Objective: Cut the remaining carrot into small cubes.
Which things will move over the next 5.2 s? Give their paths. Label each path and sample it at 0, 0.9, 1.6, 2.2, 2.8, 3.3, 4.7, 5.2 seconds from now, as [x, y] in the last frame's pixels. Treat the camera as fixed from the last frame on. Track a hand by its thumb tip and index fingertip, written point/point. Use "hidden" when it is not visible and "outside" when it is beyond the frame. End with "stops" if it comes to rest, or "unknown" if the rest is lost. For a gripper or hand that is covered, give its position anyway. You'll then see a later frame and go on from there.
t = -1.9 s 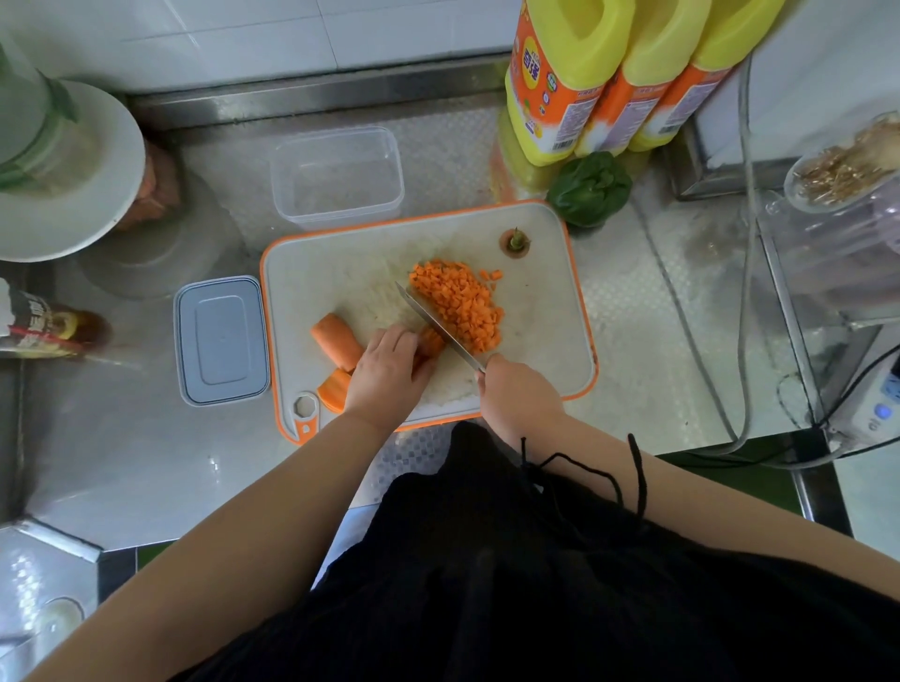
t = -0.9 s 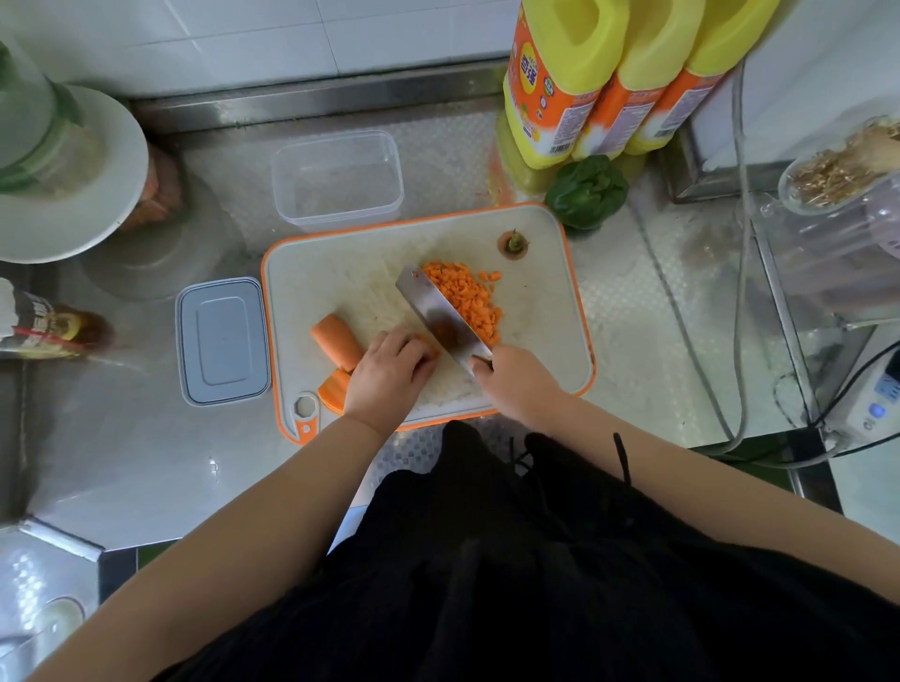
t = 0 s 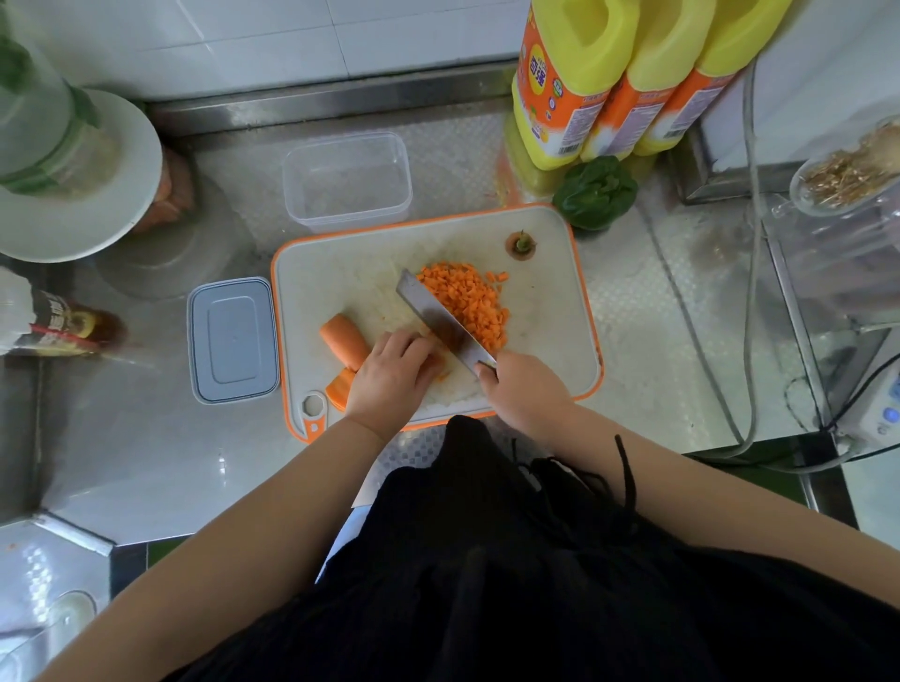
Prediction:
cleaver with black handle: [447, 323] [435, 329] [436, 329] [412, 346] [417, 336] [405, 336] [417, 344] [404, 342]
bunch of carrot strips: [437, 366] [437, 368] [435, 374] [429, 381] [425, 379] hidden [420, 374] hidden
left hand: [433, 358]/[425, 356] [428, 362]/[419, 365] [424, 367]/[422, 367] [420, 373]/[416, 369] [422, 380]/[413, 374] stops
right hand: [479, 361]/[503, 384] [474, 369]/[491, 388] [465, 368]/[484, 392] [462, 393]/[469, 391] [454, 372]/[470, 387] [444, 373]/[459, 386] [454, 381]/[472, 391] [438, 380]/[454, 390]

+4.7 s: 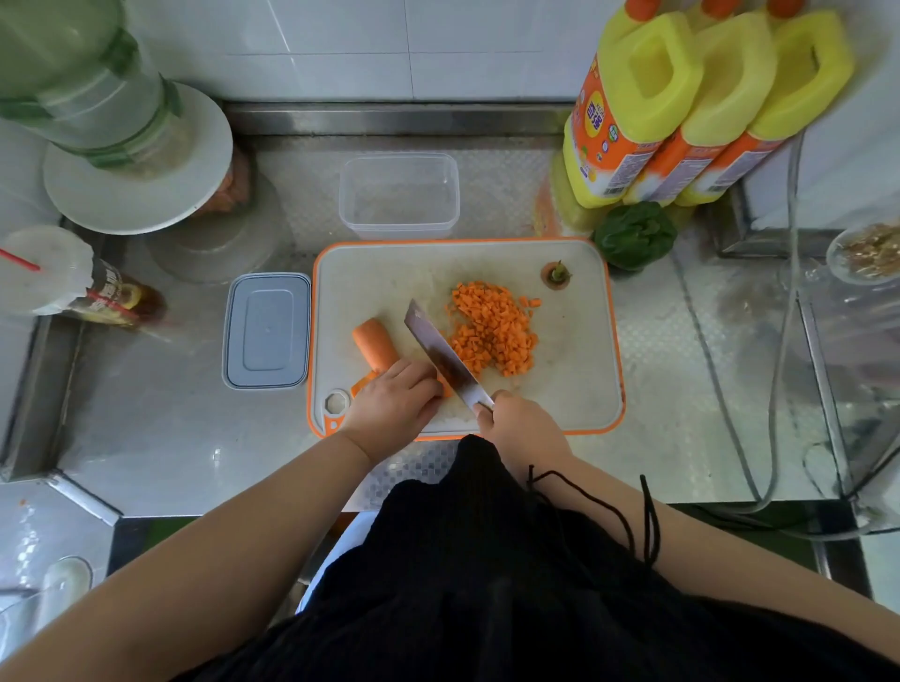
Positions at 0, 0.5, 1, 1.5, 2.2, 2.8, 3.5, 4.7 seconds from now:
cleaver with black handle: [446, 357] [433, 353] [432, 355] [437, 343] [426, 359] [455, 326] [423, 354] [486, 302]
pile of diced carrot: [495, 326] [495, 326] [495, 326] [495, 326] [495, 326] [497, 326] [491, 332] [519, 320]
left hand: [436, 390]/[435, 392] [442, 388]/[437, 389] [432, 389]/[433, 393] [437, 388]/[434, 392] [427, 393]/[428, 394] [428, 390]/[425, 392] [385, 385]/[388, 370] [435, 389]/[471, 337]
right hand: [479, 398]/[494, 410] [462, 395]/[475, 407] [463, 397]/[474, 410] [455, 387]/[468, 402] [458, 412]/[464, 425] [468, 377]/[480, 404] [442, 403]/[456, 427] [496, 350]/[505, 375]

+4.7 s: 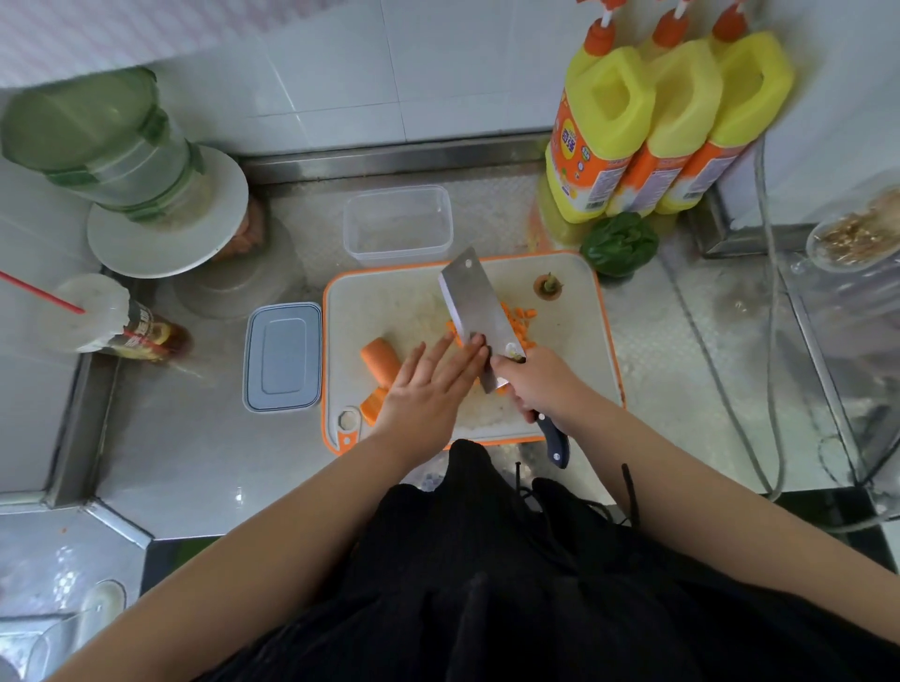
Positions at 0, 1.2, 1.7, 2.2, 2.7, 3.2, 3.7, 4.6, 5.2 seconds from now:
cleaver with black handle: [481, 312] [537, 358] [535, 356] [551, 332] [532, 316] [527, 339] [539, 334] [484, 380] [478, 349]
pile of diced carrot: [515, 328] [513, 319] [512, 317] [506, 357] [506, 357] [515, 380] [495, 334] stops
round carrot chunk: [380, 361] [380, 361] [380, 361] [380, 361] [380, 361] [380, 361] [380, 361] [392, 362] [383, 343]
left hand: [440, 397]/[470, 347] [469, 374]/[533, 316] [455, 360]/[500, 303] [470, 317]/[462, 294] [487, 330]/[475, 332] [487, 379]/[535, 320] [448, 342]/[454, 292] [374, 355]/[385, 327] [398, 355]/[368, 303]
right hand: [493, 356]/[504, 379] [521, 367]/[557, 339] [547, 370]/[584, 339] [582, 358]/[620, 352] [559, 360]/[595, 360] [537, 369]/[572, 355] [559, 369]/[595, 359] [527, 404]/[551, 419] [515, 376]/[541, 392]

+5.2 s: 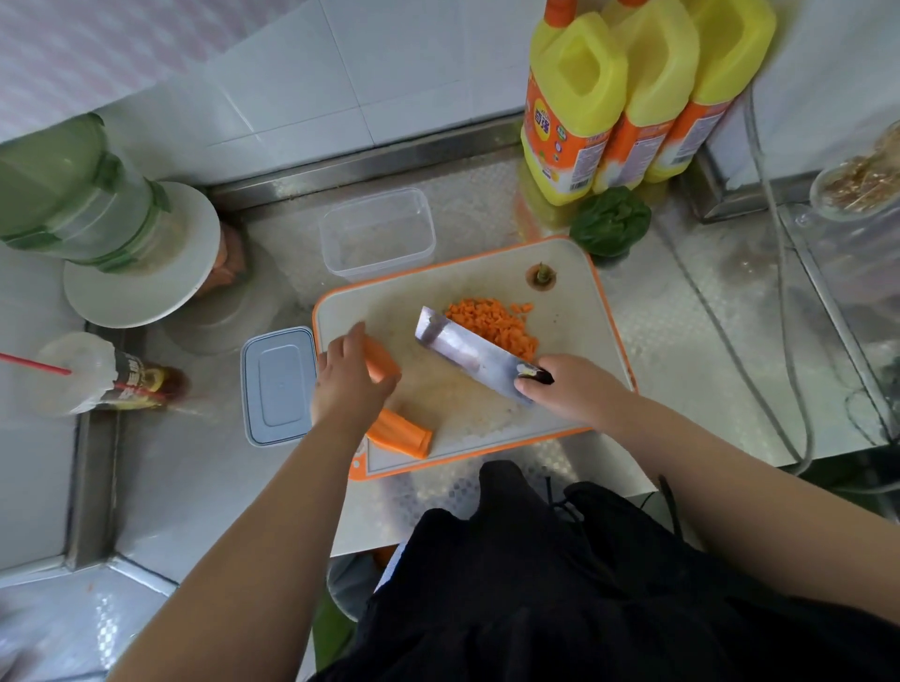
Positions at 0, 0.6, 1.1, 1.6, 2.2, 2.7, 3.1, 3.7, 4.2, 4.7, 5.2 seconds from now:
cleaver with black handle: [475, 356] [468, 371] [468, 372] [462, 393] [455, 393] [448, 387] [443, 386] [470, 388] [458, 391] [441, 391] [429, 391]
stack of carrot slices: [401, 435] [403, 439] [431, 414] [438, 411] [443, 409] [443, 408] [445, 409] [452, 413] stops
left hand: [395, 371]/[357, 321] [399, 470]/[415, 418] [415, 430]/[429, 396] [434, 426]/[424, 402] [448, 411]/[444, 416] [447, 411]/[444, 414] [447, 411]/[445, 409] [467, 373]/[446, 391] [430, 371]/[426, 371] [442, 421]/[437, 421] [441, 419]/[438, 417]
right hand: [517, 378]/[546, 391] [511, 394]/[537, 410] [511, 396]/[538, 410] [507, 407]/[533, 424] [500, 412]/[515, 424] [519, 422]/[518, 433] [507, 419]/[511, 433] [500, 419]/[506, 424] [486, 408]/[510, 422] [506, 425]/[505, 431] [489, 415]/[497, 427]

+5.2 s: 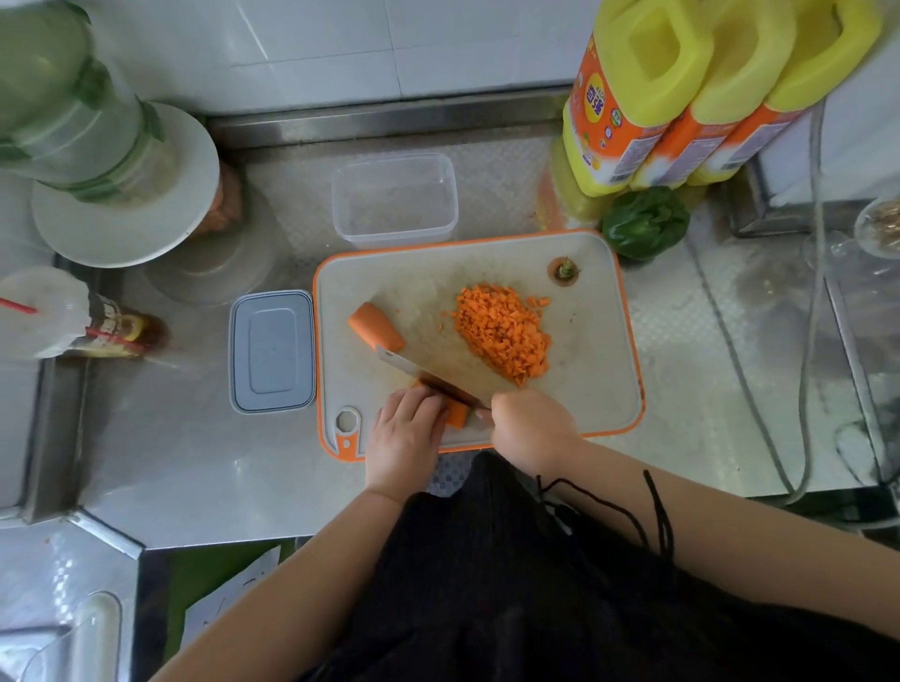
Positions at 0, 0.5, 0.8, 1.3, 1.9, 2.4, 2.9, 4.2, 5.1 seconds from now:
left hand: [442, 410]/[438, 406] [436, 410]/[434, 410] [439, 409]/[438, 408] [438, 416]/[433, 415] [436, 412]/[438, 408] [434, 420]/[432, 420] [433, 416]/[436, 410] [429, 416]/[433, 410] [423, 420]/[430, 412]
right hand: [493, 412]/[501, 425] [506, 428]/[512, 438] [516, 429]/[506, 442] [480, 412]/[505, 428] [496, 428]/[490, 435] [477, 419]/[501, 434] [506, 432]/[497, 442] [476, 430]/[485, 437] [490, 436]/[498, 449]

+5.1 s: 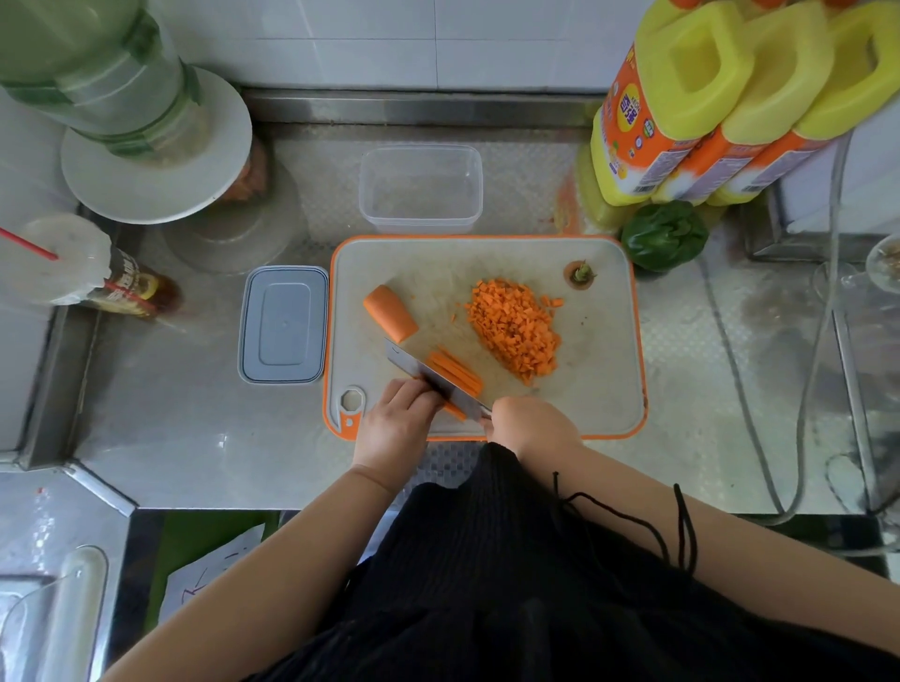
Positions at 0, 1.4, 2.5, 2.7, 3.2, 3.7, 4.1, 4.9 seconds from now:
cleaver with black handle: [437, 381] [442, 362] [459, 406] [456, 406] [506, 320] [501, 326] [491, 336] [476, 344]
left hand: [429, 406]/[436, 399] [428, 413]/[434, 403] [454, 355]/[440, 370] [456, 344]/[461, 355] [446, 413]/[455, 361] [451, 397]/[458, 355] [457, 401]/[442, 374] [462, 390]/[427, 366]
right hand: [494, 427]/[502, 440] [481, 400]/[510, 421] [495, 434]/[497, 403] [506, 433]/[503, 406] [543, 375]/[551, 365] [543, 382]/[550, 370] [530, 388]/[537, 379] [515, 389]/[526, 401]

